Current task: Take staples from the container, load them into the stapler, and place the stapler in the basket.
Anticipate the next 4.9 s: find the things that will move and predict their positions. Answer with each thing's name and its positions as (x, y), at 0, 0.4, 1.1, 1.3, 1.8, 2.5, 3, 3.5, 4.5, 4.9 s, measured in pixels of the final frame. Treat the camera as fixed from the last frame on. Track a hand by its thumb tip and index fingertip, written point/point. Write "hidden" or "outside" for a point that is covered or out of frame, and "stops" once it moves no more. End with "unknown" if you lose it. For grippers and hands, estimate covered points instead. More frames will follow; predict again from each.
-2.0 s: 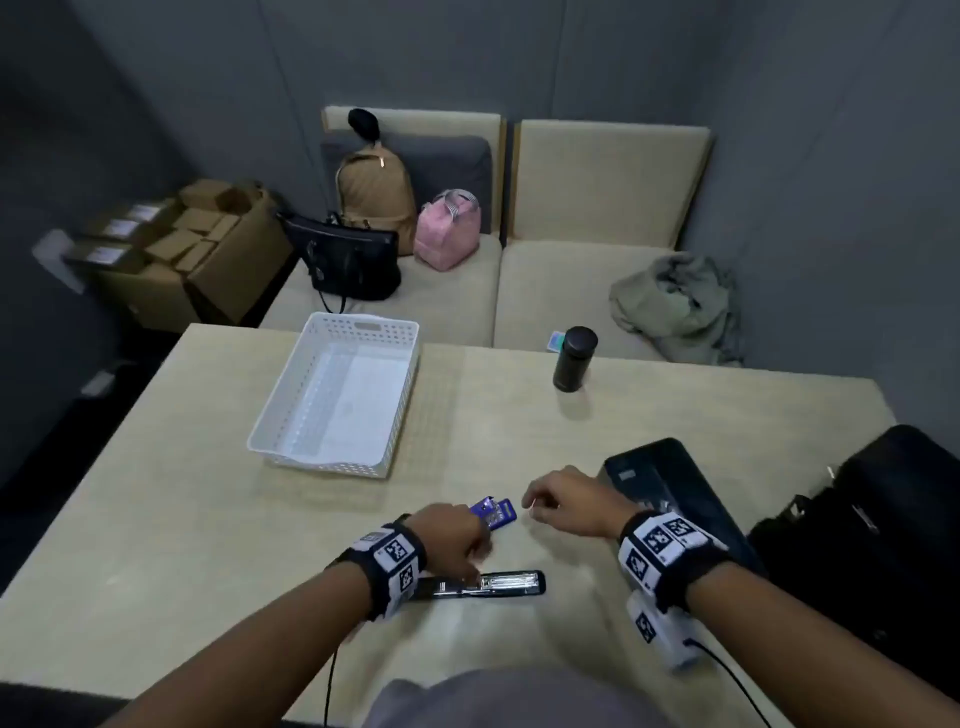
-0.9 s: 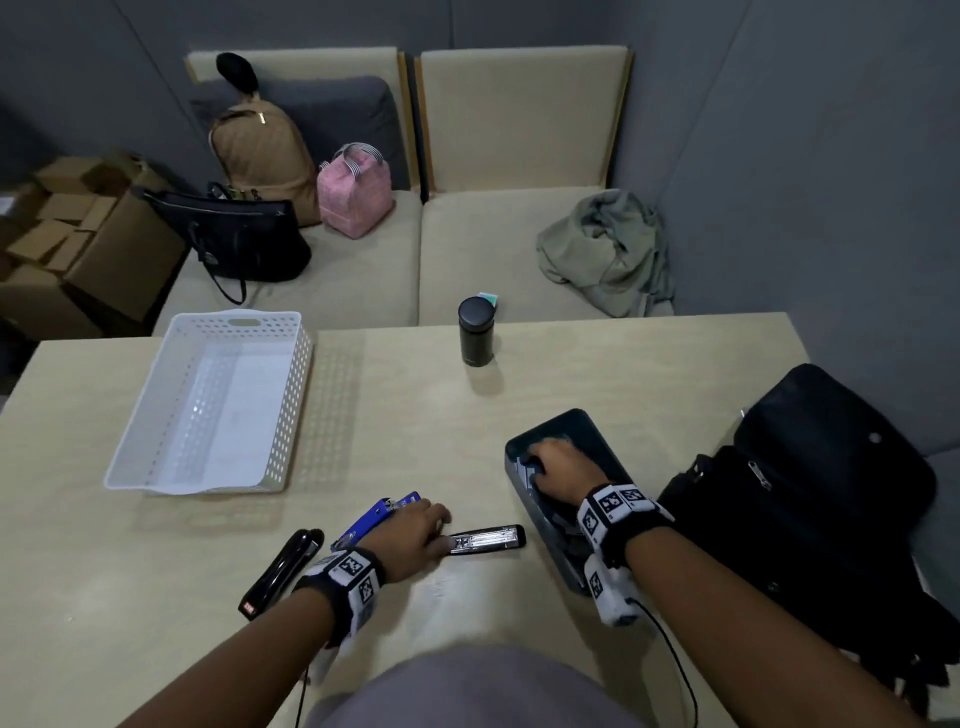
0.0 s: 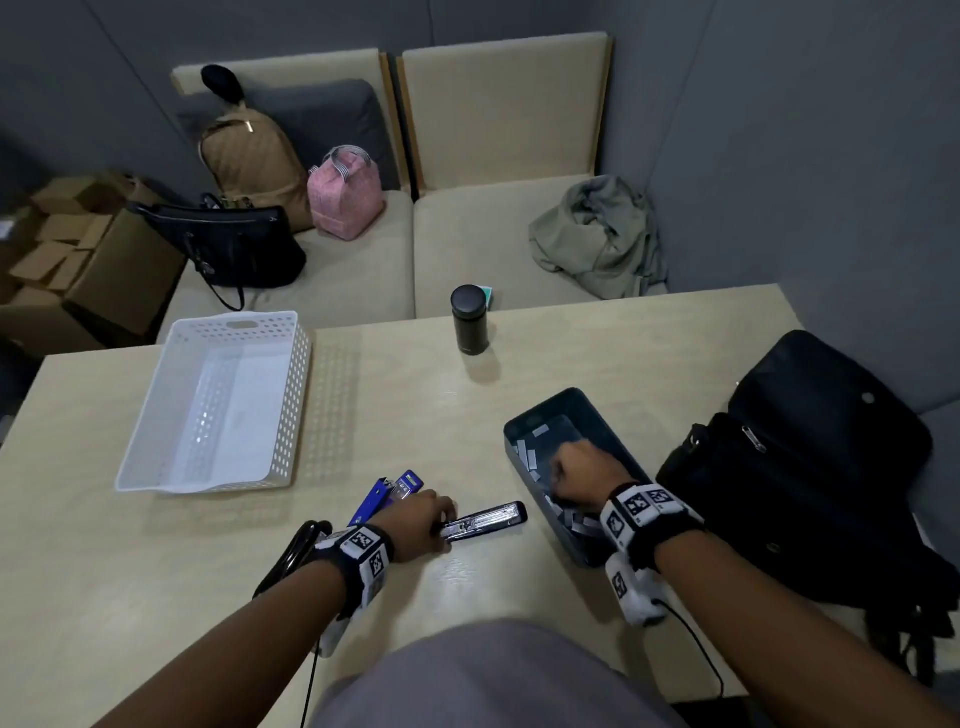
black stapler: (478, 522) (465, 535) (444, 547) (444, 547) (445, 548) (448, 550) (453, 552) (444, 556) stops
strip of staples: hidden (494, 445) (442, 516) (451, 516) hidden hidden hidden hidden hidden hidden
left hand: (448, 542)/(451, 519) (428, 564)/(436, 530) (445, 518)/(444, 528) (449, 516)/(446, 520) (426, 571)/(431, 539) (420, 573)/(427, 545) (417, 570)/(428, 544) (395, 563)/(410, 543) (387, 563)/(406, 544) (397, 563)/(409, 546)
right hand: (558, 478)/(560, 484) (500, 448)/(515, 448) (448, 518)/(448, 514) (451, 513)/(456, 516) (477, 533)/(476, 530) (480, 541)/(475, 539) (484, 546)/(468, 531) (485, 546)/(480, 547) (475, 556)/(480, 555) (480, 558)/(482, 556)

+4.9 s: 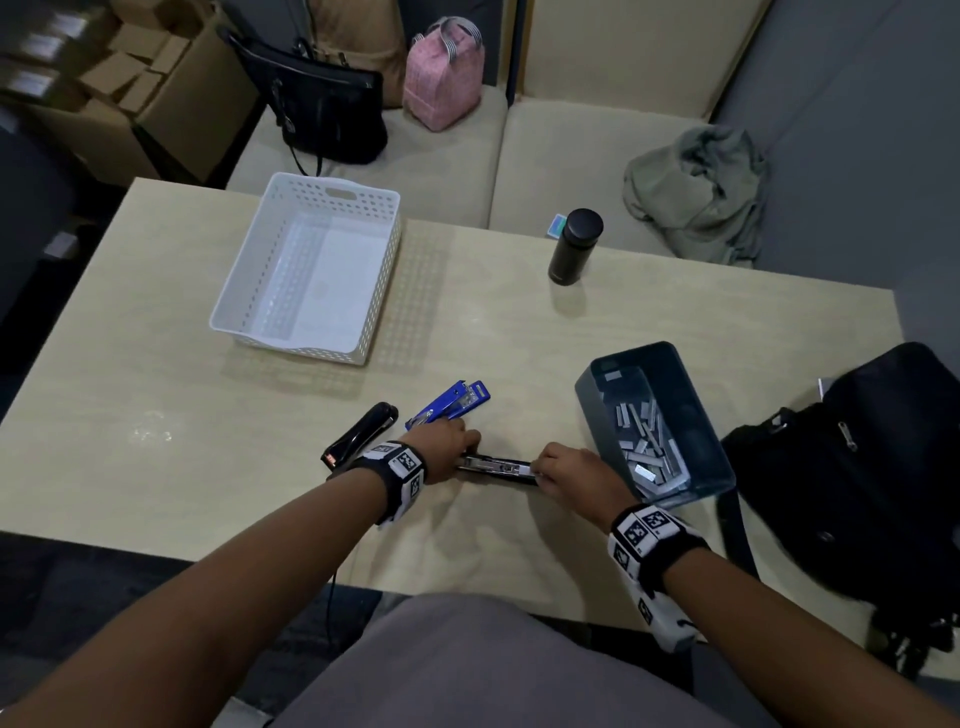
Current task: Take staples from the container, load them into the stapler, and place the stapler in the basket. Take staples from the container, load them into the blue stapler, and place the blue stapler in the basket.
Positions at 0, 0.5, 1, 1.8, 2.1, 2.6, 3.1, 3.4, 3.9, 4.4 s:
black stapler: (495, 468) (499, 468) (527, 483) (467, 318) (375, 248) (356, 232) (367, 229) (359, 230) stops
blue stapler: (449, 405) (449, 405) (449, 405) (449, 405) (449, 405) (449, 405) (449, 405) (449, 405) (512, 445) (519, 476)
left hand: (455, 461)/(466, 449) (444, 466)/(460, 445) (509, 488)/(520, 461) (453, 291)/(443, 280) (362, 226)/(348, 221) (341, 217)/(323, 219) (344, 209)/(314, 212) (397, 248)/(401, 245) (498, 455)/(487, 442) (474, 459)/(474, 453)
right hand: (537, 476)/(537, 475) (550, 479)/(544, 482) (551, 493)/(529, 464) (480, 303)/(469, 316) (377, 238)/(382, 239) (377, 252)/(388, 229) (400, 272)/(397, 259) (472, 357)/(460, 355) (528, 452)/(514, 442) (551, 479)/(561, 471)

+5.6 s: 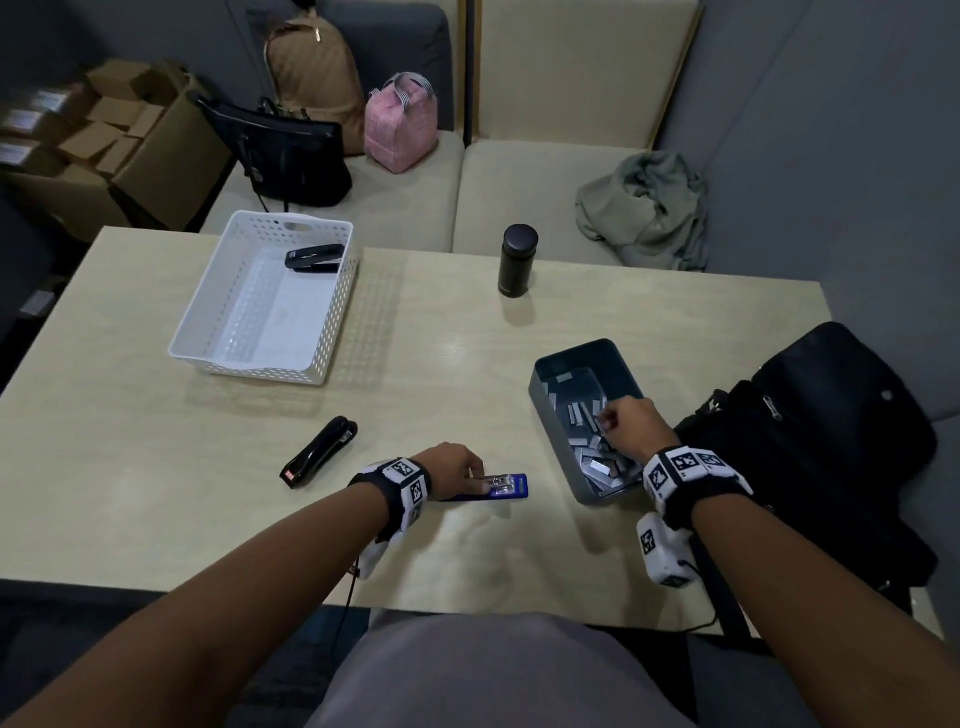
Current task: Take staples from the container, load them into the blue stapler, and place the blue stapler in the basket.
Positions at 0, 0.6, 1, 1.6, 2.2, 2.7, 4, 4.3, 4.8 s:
right hand: (617, 426)/(603, 428) (584, 423)/(597, 418) (608, 432)/(606, 430) (603, 428)/(596, 415) (602, 471)/(605, 467) (606, 456)/(601, 457) (607, 457)/(601, 455) (605, 465)/(608, 467) (590, 407)/(577, 396)

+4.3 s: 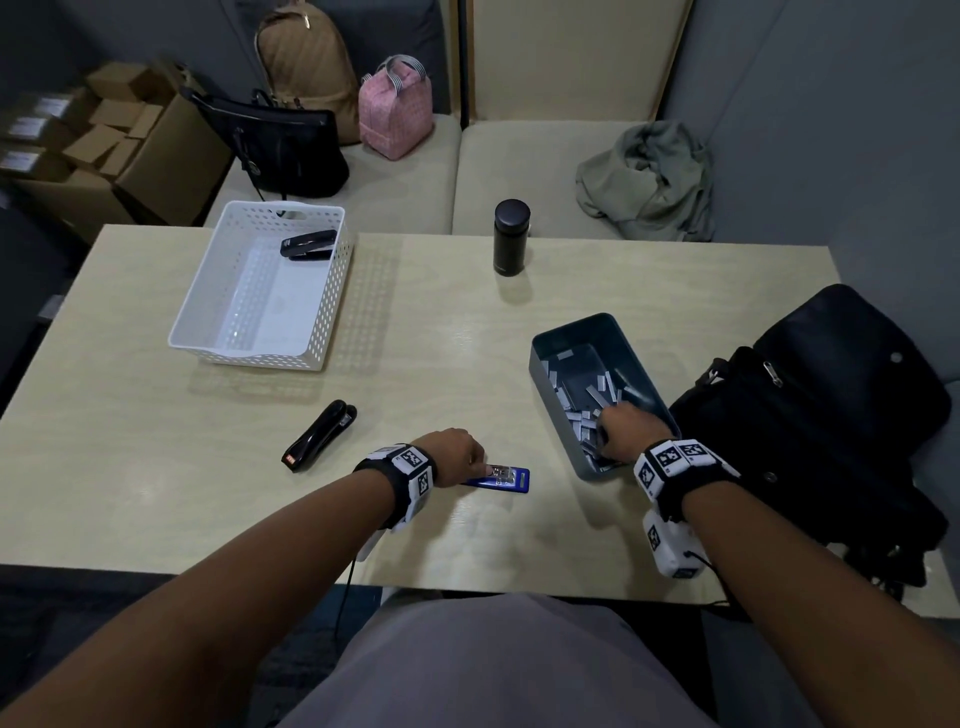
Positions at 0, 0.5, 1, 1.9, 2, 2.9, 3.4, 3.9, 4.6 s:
blue stapler: (495, 477) (496, 477) (495, 481) (480, 474) (479, 475) (473, 475) (479, 475) (478, 477) (469, 473)
strip of staples: hidden (580, 372) (512, 454) hidden hidden hidden (486, 438) hidden hidden
left hand: (488, 467)/(470, 475) (488, 466)/(466, 476) (501, 468)/(483, 453) (452, 468)/(458, 465) stops
right hand: (604, 440)/(607, 441) (586, 380)/(573, 371) (512, 467)/(509, 453) (504, 479)/(511, 470) (504, 481)/(510, 470) (481, 458)/(479, 452) (489, 439)/(485, 436) (482, 472)/(480, 448) (480, 476)/(478, 468)

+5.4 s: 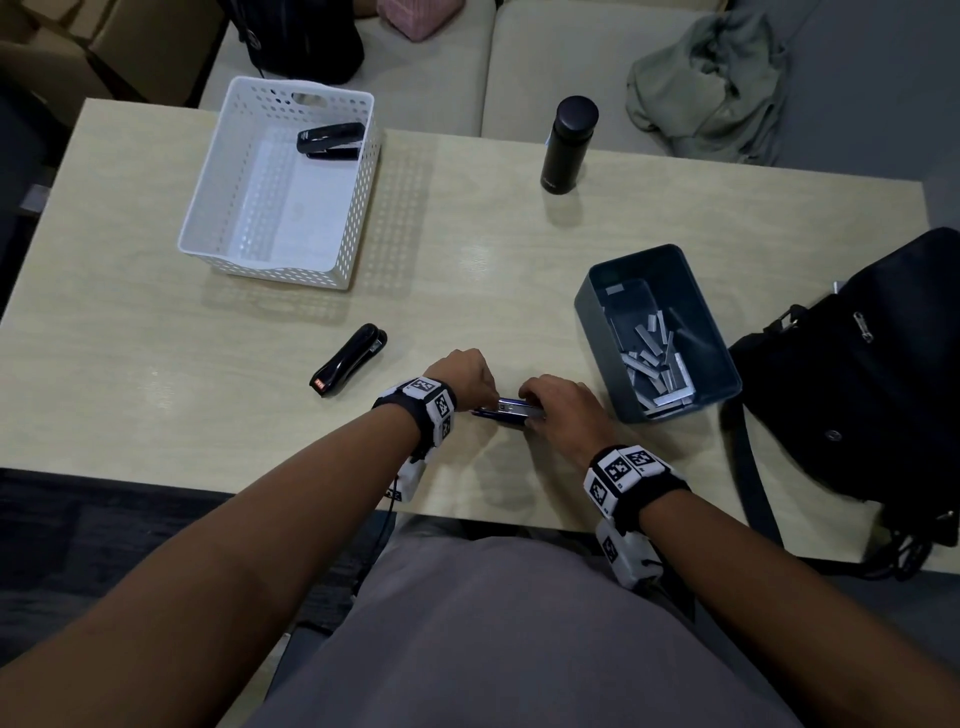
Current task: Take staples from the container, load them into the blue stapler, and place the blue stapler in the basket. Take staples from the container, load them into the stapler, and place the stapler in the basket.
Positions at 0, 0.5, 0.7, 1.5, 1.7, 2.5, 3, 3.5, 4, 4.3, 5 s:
blue stapler: (507, 411) (489, 408) (496, 405) (502, 366) (437, 296) (339, 184) (336, 153) (320, 160) stops
black stapler with orange tip: (348, 359) (348, 359) (348, 359) (348, 359) (348, 359) (348, 359) (348, 359) (459, 384) (543, 414) (509, 413) (491, 425)
left hand: (489, 402)/(490, 403) (435, 401)/(442, 384) (452, 395)/(455, 378) (459, 365)/(471, 350) (385, 297)/(398, 283) (292, 165)/(299, 168) (299, 135)/(296, 129) (422, 405)/(430, 380) (524, 419)/(522, 415) (487, 403)/(484, 382) (462, 423)/(444, 406)
right hand: (531, 420)/(525, 401) (533, 425)/(530, 401) (530, 423)/(526, 401) (486, 399)/(492, 376) (445, 331)/(440, 283) (363, 209)/(347, 197) (375, 317)/(361, 309) (480, 397)/(473, 376) (548, 424)/(536, 419) (557, 410)/(547, 410) (540, 428)/(542, 418)

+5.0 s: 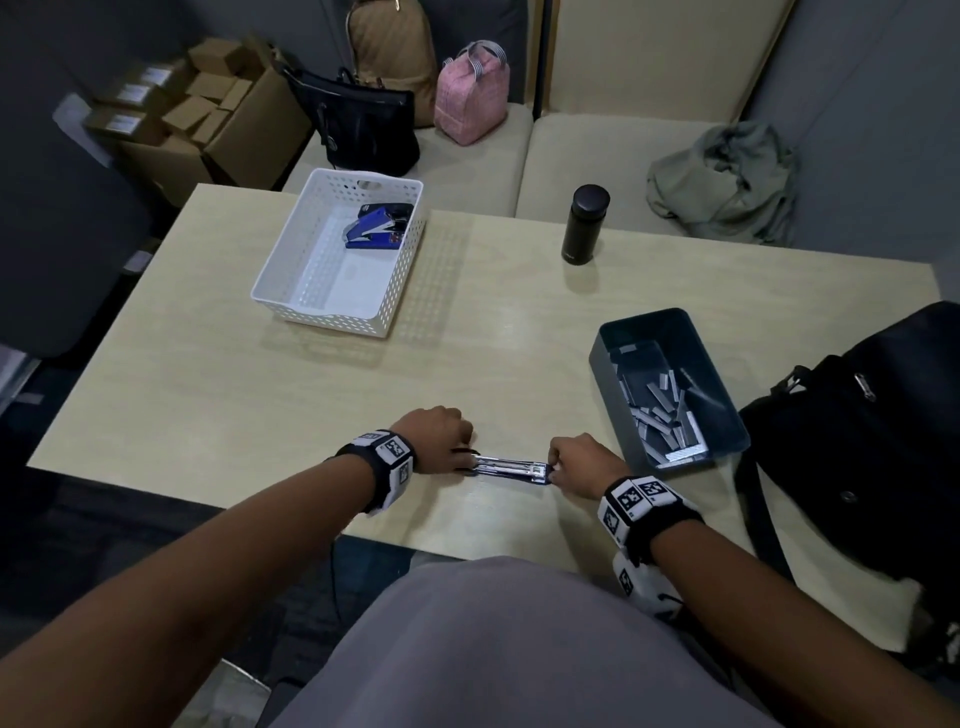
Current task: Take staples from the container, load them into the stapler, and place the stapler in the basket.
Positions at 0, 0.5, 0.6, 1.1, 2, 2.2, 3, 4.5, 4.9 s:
black stapler with orange tip: (504, 468) (531, 475) (530, 476) (523, 474) (533, 479) (522, 482) (512, 482) (502, 474) (501, 475)
strip of staples: hidden hidden hidden hidden (550, 408) (558, 453) hidden (557, 459) (540, 443)
left hand: (475, 461)/(460, 446) (550, 474)/(512, 465) (547, 472)/(513, 464) (546, 474)/(520, 466) (545, 476)/(515, 468) (536, 479)/(508, 470) (518, 475)/(502, 467) (481, 465)/(481, 463) (482, 464)/(482, 463)
right hand: (550, 473)/(553, 465) (578, 402)/(571, 399) (612, 382)/(606, 377) (664, 422)/(657, 418) (553, 414)/(553, 403) (561, 451)/(565, 445) (542, 487)/(544, 483) (568, 466)/(569, 448) (546, 448)/(539, 441)

